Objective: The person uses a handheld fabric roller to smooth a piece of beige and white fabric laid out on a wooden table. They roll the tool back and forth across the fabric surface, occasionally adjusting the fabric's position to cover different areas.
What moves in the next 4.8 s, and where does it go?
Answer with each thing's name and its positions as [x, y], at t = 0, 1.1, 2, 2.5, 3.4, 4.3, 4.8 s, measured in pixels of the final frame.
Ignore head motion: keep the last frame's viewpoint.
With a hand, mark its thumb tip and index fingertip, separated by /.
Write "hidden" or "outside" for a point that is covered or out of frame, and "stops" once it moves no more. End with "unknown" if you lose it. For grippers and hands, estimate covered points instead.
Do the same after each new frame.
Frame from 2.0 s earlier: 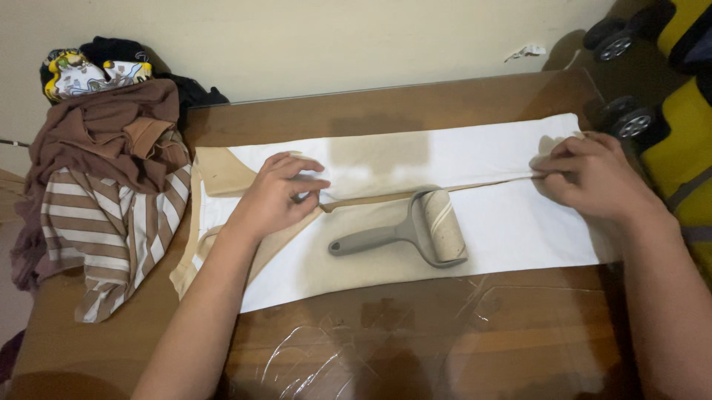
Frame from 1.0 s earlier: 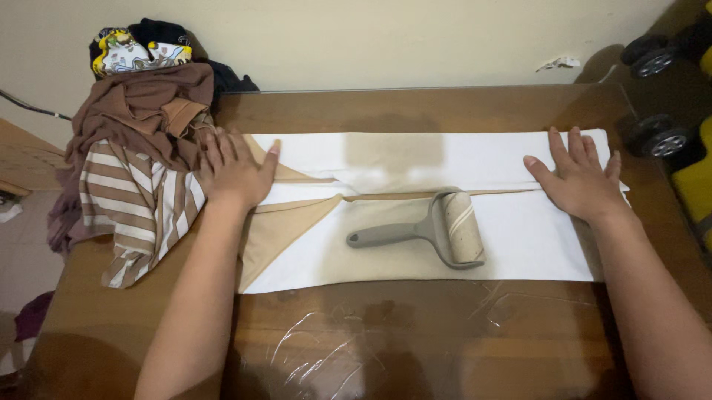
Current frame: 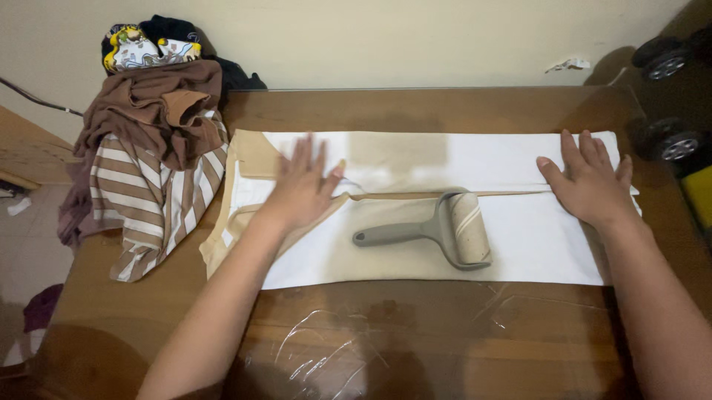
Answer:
gray lint roller: [458, 230] [458, 230] [490, 193] [609, 148] [634, 139] [626, 113] [627, 118]
beige and white shirt: [418, 202] [429, 184] [434, 181] stops
left hand: [341, 170]/[322, 141] [287, 114]/[272, 107] [385, 159]/[387, 144] [444, 189]/[447, 163] [549, 204]/[545, 169] stops
right hand: [541, 164]/[569, 134] [574, 128]/[591, 116] [409, 207]/[436, 207] [624, 175]/[652, 138] [654, 168]/[657, 148] [625, 143]/[635, 121] [634, 145]/[640, 124]

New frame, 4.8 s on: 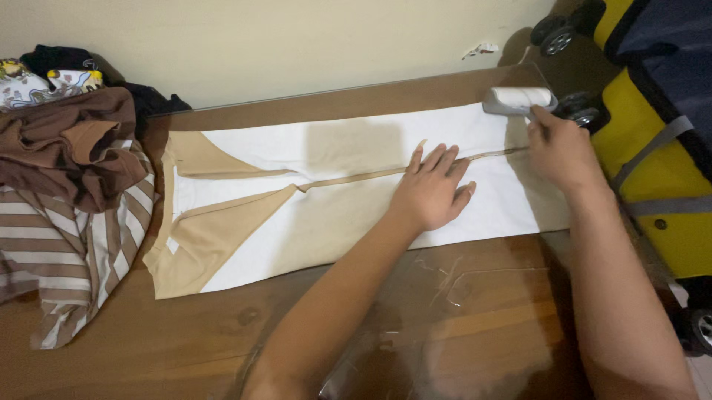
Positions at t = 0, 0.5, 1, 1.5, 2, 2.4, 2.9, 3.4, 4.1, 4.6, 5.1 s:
gray lint roller: [521, 102] [526, 127] [529, 138] [528, 133] [497, 133] [497, 127] [492, 112] [491, 114] [489, 107] [493, 129] [498, 141]
left hand: [471, 187]/[464, 160] [470, 187]/[463, 160] [469, 187]/[463, 159] [468, 186]/[462, 158] [468, 186]/[461, 158] [468, 187]/[463, 159] [469, 187]/[461, 158] [468, 187]/[458, 162] [467, 188]/[459, 162] [464, 189]/[456, 162] [455, 179]/[452, 161]
right hand: [531, 124]/[534, 106] [547, 144]/[546, 129] [559, 157]/[555, 144] [553, 150]/[553, 136] [518, 152]/[514, 136] [515, 148]/[512, 130] [503, 142]/[502, 119] [504, 141]/[505, 123] [497, 132]/[499, 114] [513, 153]/[508, 134] [523, 165]/[520, 147]

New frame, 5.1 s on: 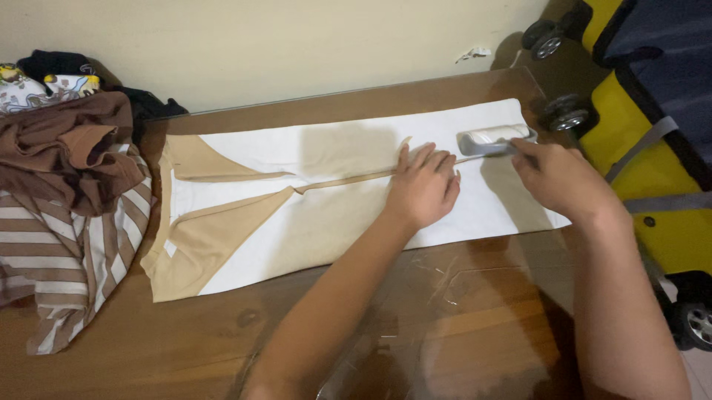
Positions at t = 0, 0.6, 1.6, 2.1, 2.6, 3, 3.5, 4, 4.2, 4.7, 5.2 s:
gray lint roller: [496, 141] [501, 139] [461, 141] [451, 122] [444, 112] [443, 109] [446, 116] [453, 135] [451, 136] [457, 150] [453, 146]
left hand: [453, 178]/[450, 161] [409, 151]/[391, 125] [410, 152]/[393, 126] [409, 153]/[393, 127] [409, 155]/[392, 129] [409, 154]/[392, 129] [409, 154]/[392, 129] [408, 154]/[392, 129] [408, 154]/[391, 130] [408, 156]/[390, 131] [388, 147]/[379, 128]
right hand: [521, 164]/[518, 147] [519, 156]/[518, 138] [478, 166]/[474, 146] [464, 152]/[462, 128] [454, 138]/[452, 116] [453, 135]/[452, 115] [459, 139]/[457, 123] [470, 159]/[466, 141] [469, 162]/[467, 144] [478, 172]/[475, 156] [472, 170]/[470, 154]

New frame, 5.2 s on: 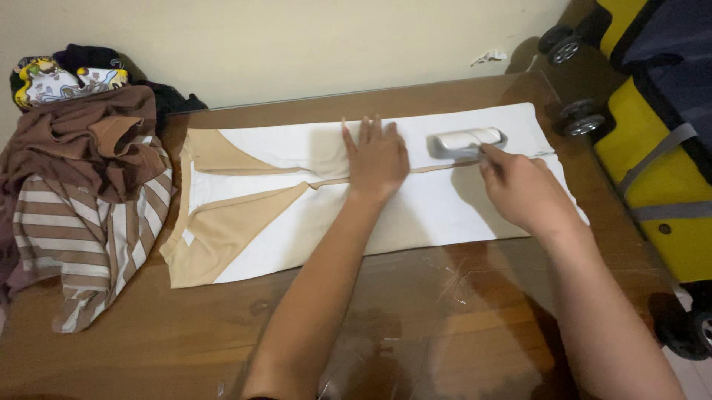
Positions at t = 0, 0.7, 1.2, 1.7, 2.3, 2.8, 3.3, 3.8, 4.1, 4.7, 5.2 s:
gray lint roller: [467, 143] [438, 137] [435, 131] [427, 114] [420, 108] [431, 131] [437, 149] [435, 143] [436, 143] [421, 149] [419, 149]
left hand: [400, 144]/[391, 125] [391, 140]/[378, 120] [393, 141]/[379, 120] [393, 141]/[380, 122] [389, 142]/[378, 121] [389, 142]/[379, 122] [389, 143]/[379, 122] [389, 145]/[378, 122] [388, 143]/[379, 122] [373, 145]/[378, 116] [367, 142]/[356, 115]
right hand: [486, 168]/[484, 152] [451, 168]/[449, 146] [450, 157]/[445, 138] [439, 137]/[436, 124] [427, 135]/[428, 112] [447, 152]/[445, 140] [455, 168]/[451, 154] [446, 165]/[443, 144] [452, 170]/[450, 151] [437, 174]/[433, 157] [436, 178]/[433, 156]

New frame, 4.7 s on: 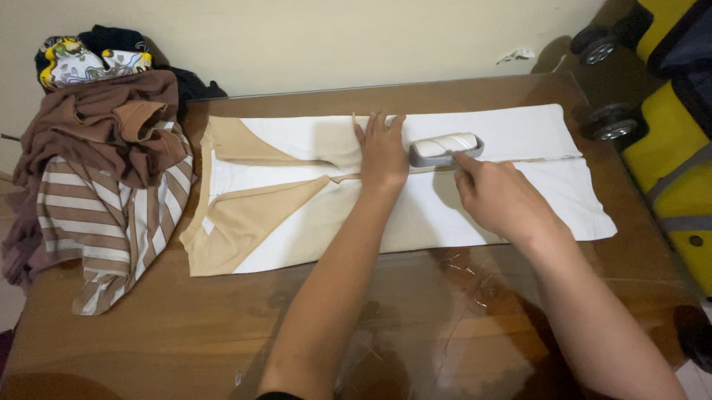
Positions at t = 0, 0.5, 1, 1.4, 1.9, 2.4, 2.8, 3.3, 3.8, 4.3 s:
gray lint roller: [446, 149] [443, 149] [436, 126] [431, 114] [428, 112] [430, 120] [433, 140] [433, 153] [433, 154] [424, 159]
left hand: [393, 143]/[400, 114] [388, 140]/[378, 111] [388, 141]/[379, 111] [388, 141]/[381, 114] [390, 138]/[381, 116] [387, 141]/[379, 112] [391, 139]/[378, 109] [387, 136]/[378, 114] [386, 132]/[378, 112] [375, 143]/[372, 116]
right hand: [461, 175]/[457, 158] [460, 179]/[457, 157] [442, 159]/[443, 131] [437, 145]/[437, 130] [424, 142]/[431, 114] [438, 151]/[433, 134] [448, 161]/[437, 152] [450, 171]/[445, 167] [447, 173]/[440, 160] [437, 178]/[433, 168]

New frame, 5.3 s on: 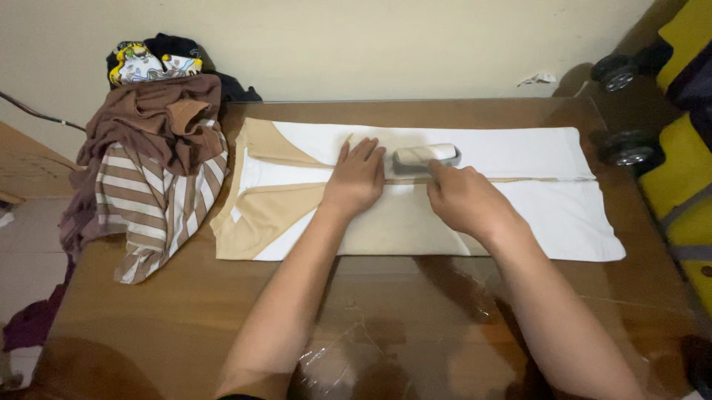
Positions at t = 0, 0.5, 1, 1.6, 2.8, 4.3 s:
gray lint roller: [426, 159] [424, 156] [419, 137] [418, 123] [422, 149] [423, 165]
left hand: [380, 164]/[381, 148] [380, 164]/[380, 147] [380, 166]/[382, 149] [381, 166]/[379, 149] [379, 167]/[379, 150] [364, 167]/[360, 143]
right hand: [435, 182]/[434, 172] [434, 180]/[431, 170] [424, 168]/[424, 149] [417, 159]/[422, 131] [432, 177]/[428, 166] [430, 190]/[427, 173]

